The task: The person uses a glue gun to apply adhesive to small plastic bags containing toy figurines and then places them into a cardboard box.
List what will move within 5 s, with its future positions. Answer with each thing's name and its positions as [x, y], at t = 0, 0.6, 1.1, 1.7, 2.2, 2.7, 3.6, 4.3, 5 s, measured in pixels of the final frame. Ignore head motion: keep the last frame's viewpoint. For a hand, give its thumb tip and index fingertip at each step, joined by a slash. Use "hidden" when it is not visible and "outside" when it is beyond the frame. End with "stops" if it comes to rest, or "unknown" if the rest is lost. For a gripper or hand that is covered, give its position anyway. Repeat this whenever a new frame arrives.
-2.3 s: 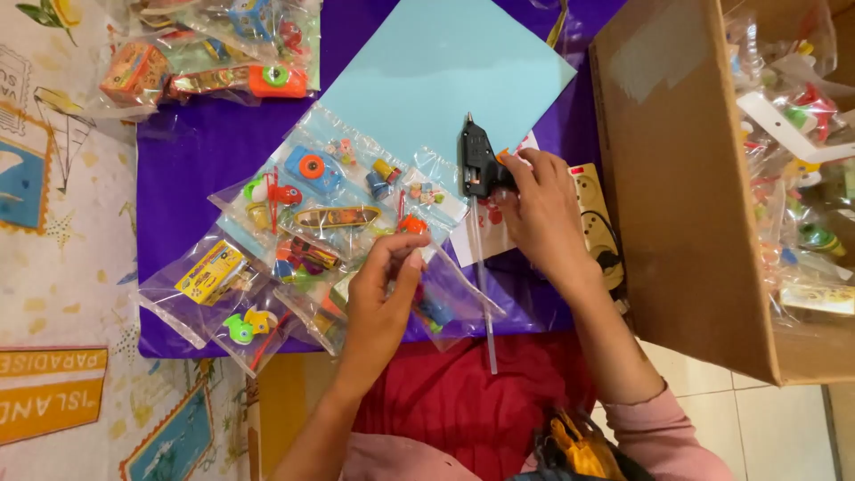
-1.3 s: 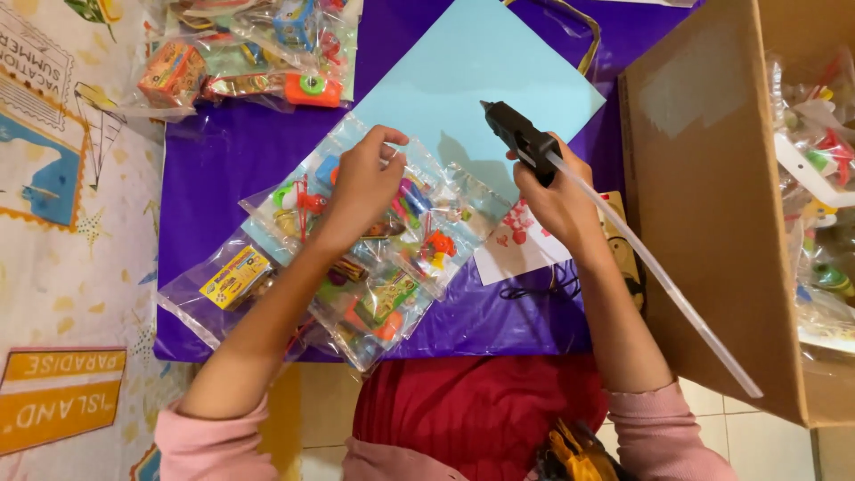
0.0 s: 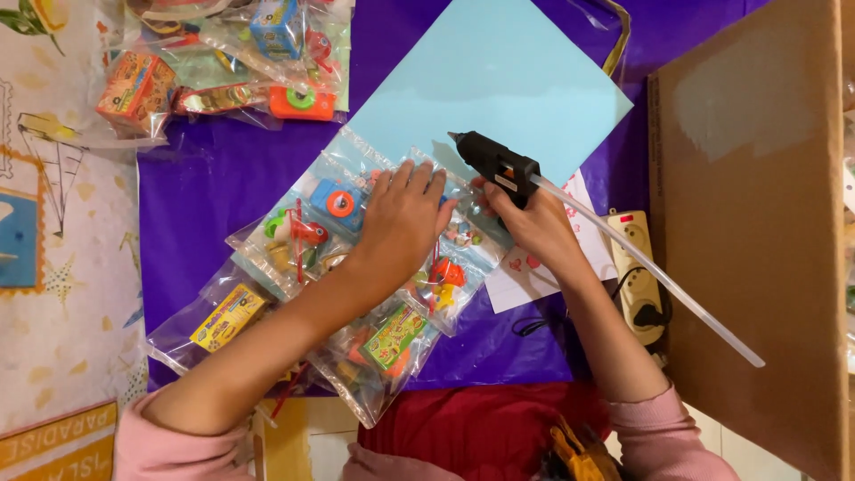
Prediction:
black hot glue gun: [498, 164] [495, 169] [497, 157] [487, 163] [487, 163] [489, 163] [466, 153] [458, 152] [456, 153]
right hand: [478, 183]/[481, 197] [473, 193]/[486, 183] [477, 185]/[475, 179] [473, 185]/[475, 177] [470, 184]/[474, 175] [470, 183]/[475, 172] [452, 162]/[479, 198] [451, 159]/[478, 191] [451, 165]/[476, 191]

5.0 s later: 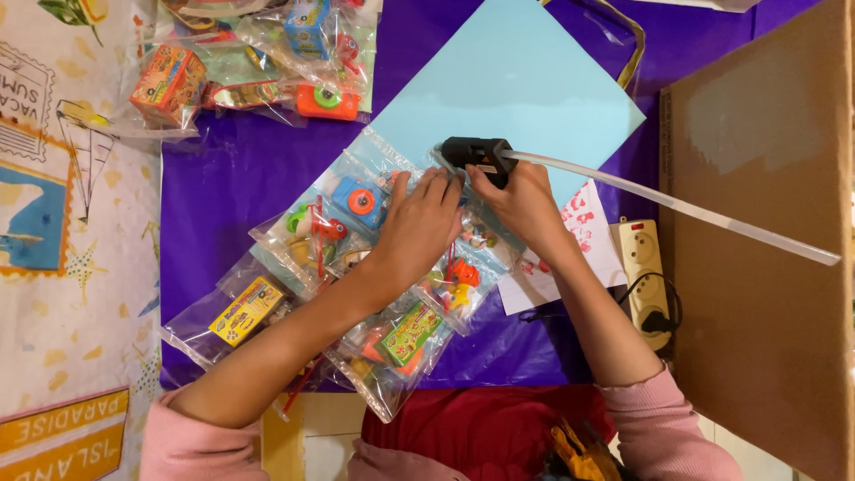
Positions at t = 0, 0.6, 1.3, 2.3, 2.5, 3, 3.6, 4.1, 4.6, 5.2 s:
black hot glue gun: [477, 155] [475, 155] [478, 158] [484, 161] [484, 161] [486, 160] [488, 120] [460, 109] [432, 102] [416, 102]
right hand: [471, 167]/[494, 193] [462, 164]/[481, 181] [462, 169]/[478, 178] [472, 170]/[497, 193] [475, 172]/[500, 194] [478, 175]/[502, 197] [486, 140]/[495, 146] [455, 138]/[465, 139] [425, 123]/[440, 114] [413, 124]/[417, 92]

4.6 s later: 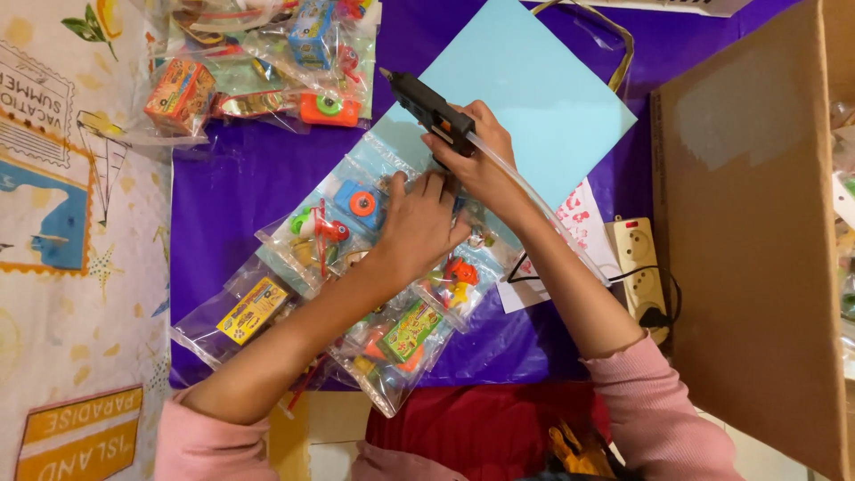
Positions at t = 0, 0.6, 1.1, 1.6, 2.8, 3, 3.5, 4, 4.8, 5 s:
black hot glue gun: [433, 110] [418, 110] [439, 96] [421, 108] [512, 152] [511, 156] [514, 159] [522, 152] [529, 159] [512, 177]
clear bag with blue and purple toy: [452, 215] [452, 212] [452, 213] [454, 213] [443, 213] [442, 212] [448, 217] [447, 217] [420, 190] [416, 189]
left hand: [464, 214]/[450, 188] [460, 216]/[453, 189] [461, 213]/[452, 187] [460, 215]/[450, 188] [443, 183]/[438, 160] [465, 197]/[450, 162] [477, 211]/[452, 175] [472, 217]/[453, 184] [439, 164]/[436, 168] [432, 162]/[435, 166]
right hand: [427, 129]/[441, 121] [416, 131]/[419, 100] [427, 123]/[450, 116] [417, 133]/[424, 102] [488, 188]/[500, 193] [496, 181]/[500, 186] [495, 187]/[503, 191] [496, 178]/[495, 185] [509, 186]/[518, 198] [502, 197]/[518, 222]

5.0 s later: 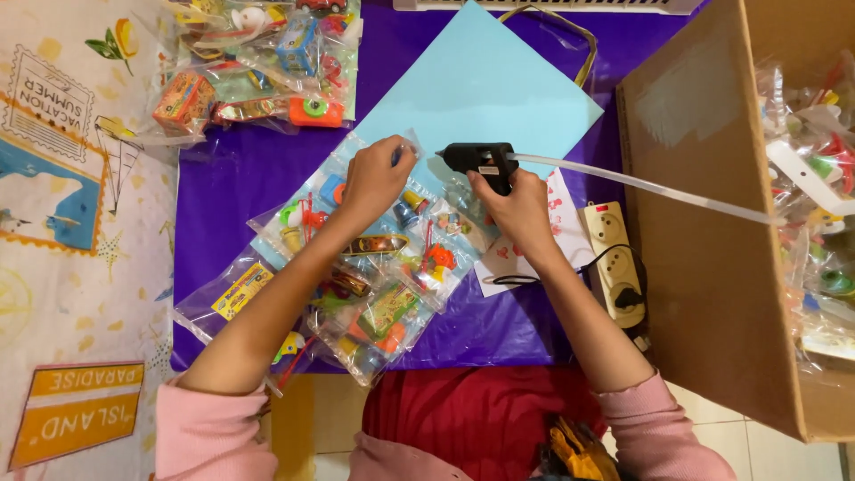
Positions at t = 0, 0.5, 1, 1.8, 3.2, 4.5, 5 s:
black hot glue gun: [480, 160] [460, 163] [457, 162] [458, 162] [465, 164] [493, 117] [434, 109]
clear bag with blue and purple toy: [395, 178] [391, 172] [389, 173] [391, 173] [392, 173] [407, 188] [419, 201]
left hand: [407, 151]/[413, 157] [404, 146]/[411, 150] [402, 146]/[407, 156] [402, 147]/[409, 160] [405, 150]/[411, 156] [428, 171]/[422, 159] [452, 210]/[427, 168]
right hand: [471, 179]/[488, 203] [447, 179]/[475, 202] [452, 176]/[474, 197] [454, 175]/[472, 198] [460, 179]/[478, 198] [484, 143]/[506, 167] [425, 125]/[448, 129]

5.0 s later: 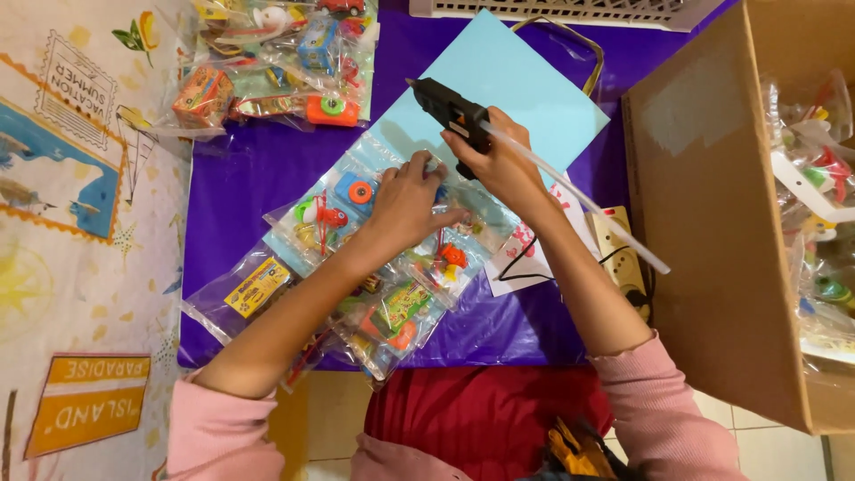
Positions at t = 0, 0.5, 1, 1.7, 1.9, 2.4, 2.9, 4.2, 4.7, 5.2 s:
black hot glue gun: [454, 114] [425, 102] [418, 114] [469, 121] [494, 125] [509, 142] [528, 159] [483, 167] stops
clear bag with blue and purple toy: [433, 203] [434, 200] [435, 201] [435, 199] [437, 201] [436, 199] [440, 200] [421, 189] stops
left hand: [466, 213]/[440, 172] [467, 209]/[437, 174] [466, 211]/[432, 178] [464, 207]/[435, 164] [462, 209]/[436, 164] [463, 206]/[447, 170] [470, 182]/[452, 169] [434, 146]/[430, 174] stops
right hand: [444, 129]/[466, 133] [418, 124]/[441, 130] [417, 136]/[430, 133] [454, 140]/[472, 140] [480, 144]/[491, 138] [496, 159]/[507, 152] [514, 176]/[531, 183] [480, 184]/[502, 204] stops

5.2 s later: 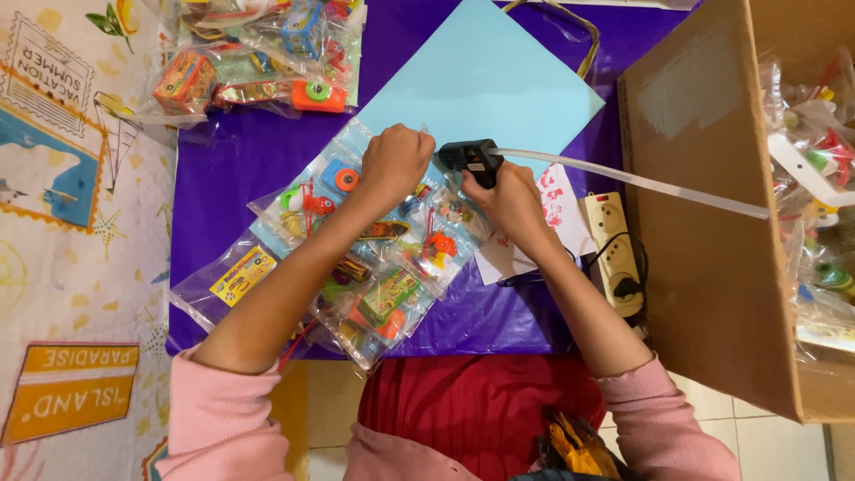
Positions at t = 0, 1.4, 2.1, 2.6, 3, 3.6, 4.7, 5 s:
black hot glue gun: [470, 158] [476, 161] [461, 145] [516, 123] [464, 108] [417, 96] [442, 115] [495, 124]
clear bag with blue and purple toy: [407, 182] [409, 184] [408, 185] [414, 194] [421, 197] stops
left hand: [421, 136]/[417, 168] [423, 140]/[417, 170] [427, 138]/[419, 165] [451, 165]/[434, 164] [461, 194]/[426, 157] [466, 191]/[425, 159] [437, 183]/[422, 158] [439, 176]/[428, 161]
right hand: [466, 177]/[485, 192] [469, 183]/[491, 196] [462, 169]/[488, 180] [509, 155]/[531, 170] [447, 134]/[469, 132] [407, 124]/[426, 117] [432, 141]/[444, 134] [475, 146]/[492, 155]

